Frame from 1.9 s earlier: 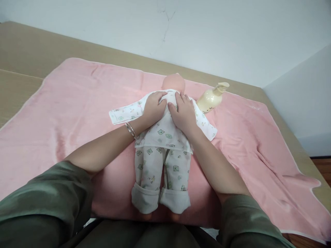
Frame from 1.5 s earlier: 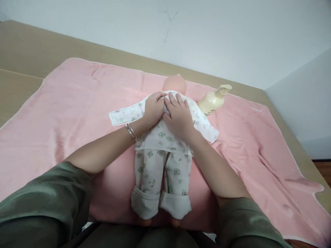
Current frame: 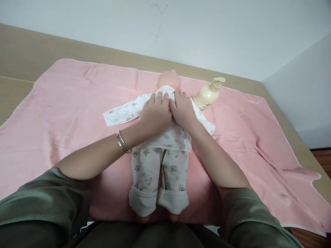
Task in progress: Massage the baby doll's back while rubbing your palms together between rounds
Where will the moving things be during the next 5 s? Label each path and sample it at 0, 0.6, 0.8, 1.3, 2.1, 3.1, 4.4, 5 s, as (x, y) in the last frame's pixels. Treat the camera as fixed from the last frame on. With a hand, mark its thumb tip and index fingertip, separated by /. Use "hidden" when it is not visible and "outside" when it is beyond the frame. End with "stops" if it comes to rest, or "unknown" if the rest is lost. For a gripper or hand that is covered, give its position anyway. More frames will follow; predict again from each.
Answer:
left hand: (168, 108)/(167, 94) (168, 106)/(167, 94) (162, 99)/(164, 96) (165, 100)/(165, 95) (160, 97)/(161, 91) (165, 103)/(166, 101) (163, 99)/(163, 101) (162, 100)/(162, 94)
right hand: (171, 98)/(175, 90) (173, 97)/(168, 91) (172, 100)/(170, 92) (170, 99)/(170, 89) (169, 101)/(172, 90) (171, 100)/(174, 90) (169, 105)/(166, 101) (170, 102)/(171, 91)

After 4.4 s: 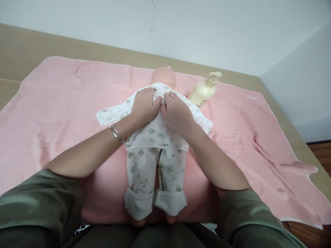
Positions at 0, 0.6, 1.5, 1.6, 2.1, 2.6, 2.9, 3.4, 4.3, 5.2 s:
left hand: (158, 96)/(159, 98) (157, 97)/(157, 92) (162, 104)/(163, 94) (159, 100)/(162, 94) (160, 102)/(160, 94) (155, 95)/(158, 91) (156, 95)/(159, 91) stops
right hand: (164, 103)/(162, 98) (165, 99)/(167, 87) (167, 96)/(168, 88) (165, 98)/(169, 89) (165, 98)/(169, 89) (161, 105)/(166, 93) (163, 103)/(165, 91) (161, 100)/(162, 88) (162, 102)/(159, 91) (160, 98)/(161, 87)

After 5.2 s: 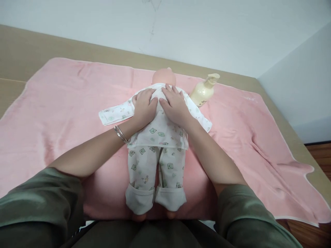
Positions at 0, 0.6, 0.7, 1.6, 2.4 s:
right hand: (160, 98)/(161, 88) (196, 87)/(195, 67) (227, 71)/(228, 49) (203, 71)/(200, 61) (205, 68)/(198, 76)

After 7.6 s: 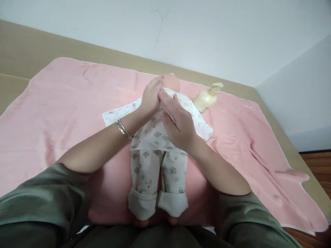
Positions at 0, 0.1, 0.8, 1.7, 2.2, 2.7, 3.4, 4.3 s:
right hand: (162, 113)/(151, 92) (165, 111)/(156, 93) (160, 116)/(161, 99) (167, 102)/(165, 92) (162, 114)/(155, 98) (164, 112)/(166, 97) (167, 110)/(172, 99) (171, 105)/(170, 97)

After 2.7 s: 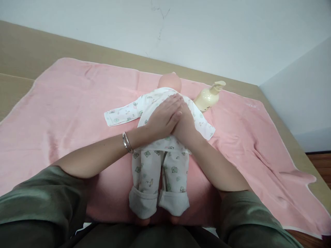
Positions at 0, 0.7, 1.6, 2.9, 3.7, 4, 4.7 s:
left hand: (181, 112)/(185, 100) (163, 101)/(166, 92) (166, 107)/(167, 96) (167, 107)/(168, 96) (167, 110)/(170, 99) (164, 100)/(163, 90) (165, 99)/(163, 91)
right hand: (165, 112)/(167, 96) (168, 110)/(173, 98) (172, 104)/(171, 96) (174, 98)/(171, 93) (173, 101)/(170, 95) (169, 111)/(168, 101) (167, 111)/(166, 98)

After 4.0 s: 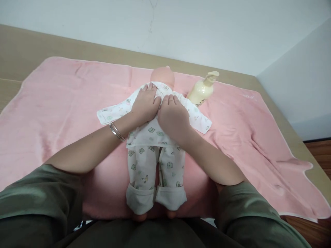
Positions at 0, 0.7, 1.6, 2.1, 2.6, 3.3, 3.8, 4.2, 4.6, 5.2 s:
left hand: (158, 95)/(156, 85) (159, 94)/(157, 85) (156, 93)/(156, 88) (156, 94)/(157, 87) (158, 100)/(159, 90) (159, 102)/(160, 94) (155, 97)/(157, 100) (155, 99)/(159, 99) (156, 100)/(159, 105) (155, 96)/(160, 96)
right hand: (163, 106)/(162, 95) (161, 106)/(160, 93) (161, 105)/(161, 93) (162, 98)/(166, 86) (163, 97)/(166, 85) (165, 97)/(166, 84) (163, 102)/(165, 91) (164, 101)/(166, 92) (167, 98)/(164, 101) (166, 103)/(167, 112)

